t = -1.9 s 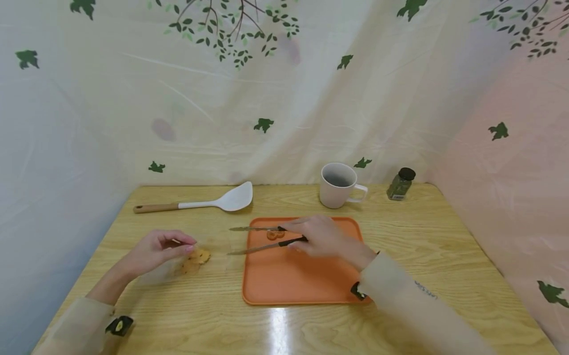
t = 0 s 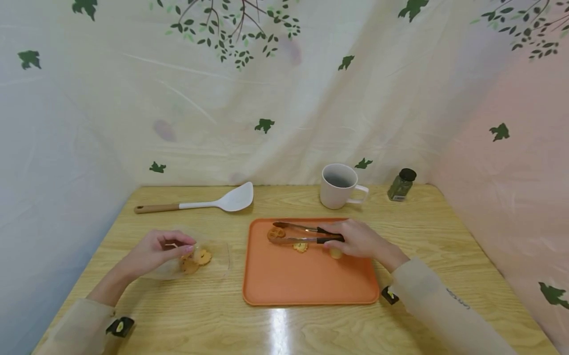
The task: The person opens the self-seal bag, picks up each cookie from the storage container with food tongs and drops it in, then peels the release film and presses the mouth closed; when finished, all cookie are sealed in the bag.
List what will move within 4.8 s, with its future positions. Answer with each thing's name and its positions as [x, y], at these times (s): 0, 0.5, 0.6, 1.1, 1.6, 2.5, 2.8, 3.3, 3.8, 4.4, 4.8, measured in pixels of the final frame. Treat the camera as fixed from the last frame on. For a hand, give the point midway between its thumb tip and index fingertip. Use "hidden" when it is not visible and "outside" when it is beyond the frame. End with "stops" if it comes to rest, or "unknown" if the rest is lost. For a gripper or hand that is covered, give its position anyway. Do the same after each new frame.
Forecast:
metal food tongs with black handle: [309, 235] [309, 235] [309, 235] [310, 235] [311, 236] [302, 235] [273, 244] [242, 249] [224, 249] [223, 253] [230, 251]
brown pretzel-shaped cookie: [277, 233] [278, 234] [277, 234] [279, 235] [280, 235] [269, 233] [237, 245] [207, 253] [190, 260] [187, 261] [191, 267]
right hand: [321, 237] [322, 238] [322, 238] [323, 236] [325, 239] [315, 239] [289, 245] [258, 252] [241, 247] [242, 252] [247, 248]

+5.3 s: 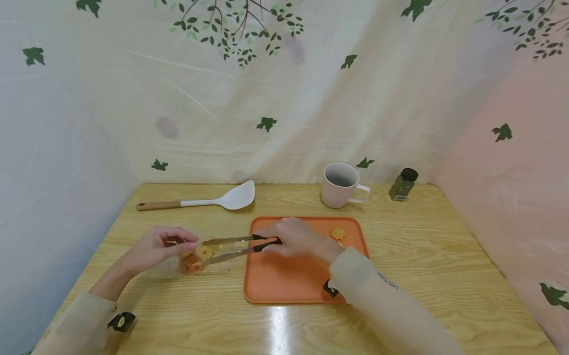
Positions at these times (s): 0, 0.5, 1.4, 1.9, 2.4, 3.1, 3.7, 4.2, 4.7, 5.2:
metal food tongs with black handle: [244, 246] [260, 245] [330, 241] [339, 245] stops
right hand: [259, 246] [277, 244] [343, 245] [351, 249] [352, 248] [351, 255] stops

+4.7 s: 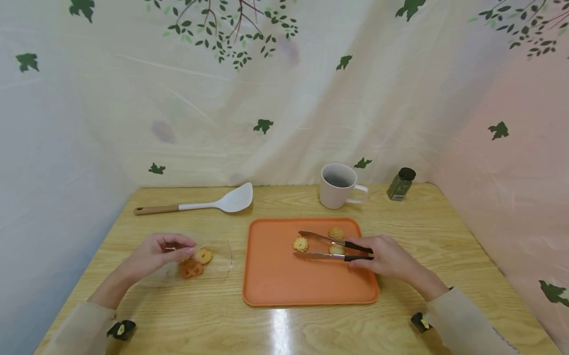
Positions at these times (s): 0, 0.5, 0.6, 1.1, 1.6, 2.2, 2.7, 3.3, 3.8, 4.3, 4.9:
metal food tongs with black handle: [336, 248] [335, 249] [336, 249] [336, 248] [335, 248] [308, 242] [260, 249] [237, 252] [222, 256] [225, 255] [261, 248]
round yellow cookie with centre hole: [300, 245] [301, 244] [301, 244] [300, 244] [299, 244] [271, 240] [226, 256] [203, 258] [190, 266] [193, 266] [193, 269]
right hand: [348, 252] [347, 252] [347, 252] [346, 252] [346, 250] [321, 245] [275, 250] [251, 254] [236, 256] [239, 253] [276, 250]

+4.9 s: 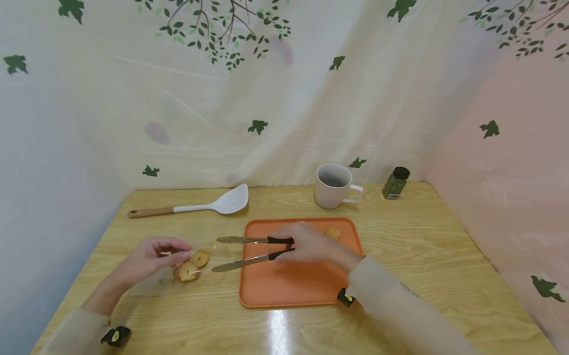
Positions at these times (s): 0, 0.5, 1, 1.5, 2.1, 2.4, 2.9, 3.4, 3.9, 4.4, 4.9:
metal food tongs with black handle: [256, 249] [310, 243] [354, 250] [366, 255] stops
right hand: [271, 251] [324, 244] [365, 252] [377, 258] stops

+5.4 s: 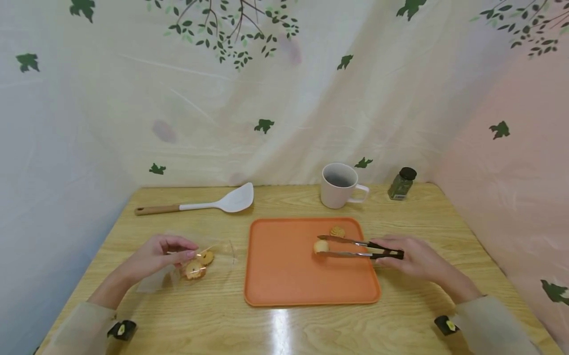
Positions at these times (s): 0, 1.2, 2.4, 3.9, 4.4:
metal food tongs with black handle: [361, 249] [256, 249] [226, 259] [277, 241] [325, 233]
plain pale round cookie: [321, 247] [219, 253] [193, 266] [201, 269] [201, 269]
right hand: [374, 251] [270, 251] [241, 256] [290, 243] [337, 235]

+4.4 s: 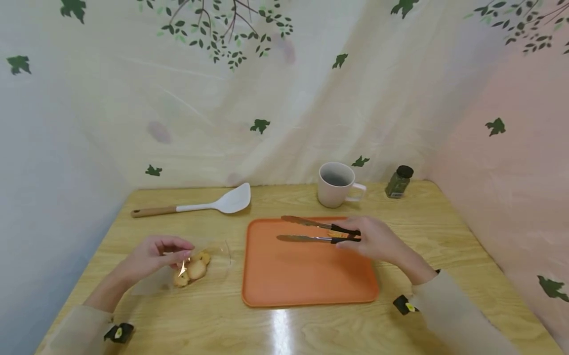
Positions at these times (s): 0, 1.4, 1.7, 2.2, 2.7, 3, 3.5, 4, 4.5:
metal food tongs with black handle: [322, 233] [363, 240] [362, 241] [364, 243] [365, 243] [365, 243] [366, 243] [370, 242] [370, 242]
right hand: [334, 234] [375, 245] [373, 245] [375, 247] [376, 247] stops

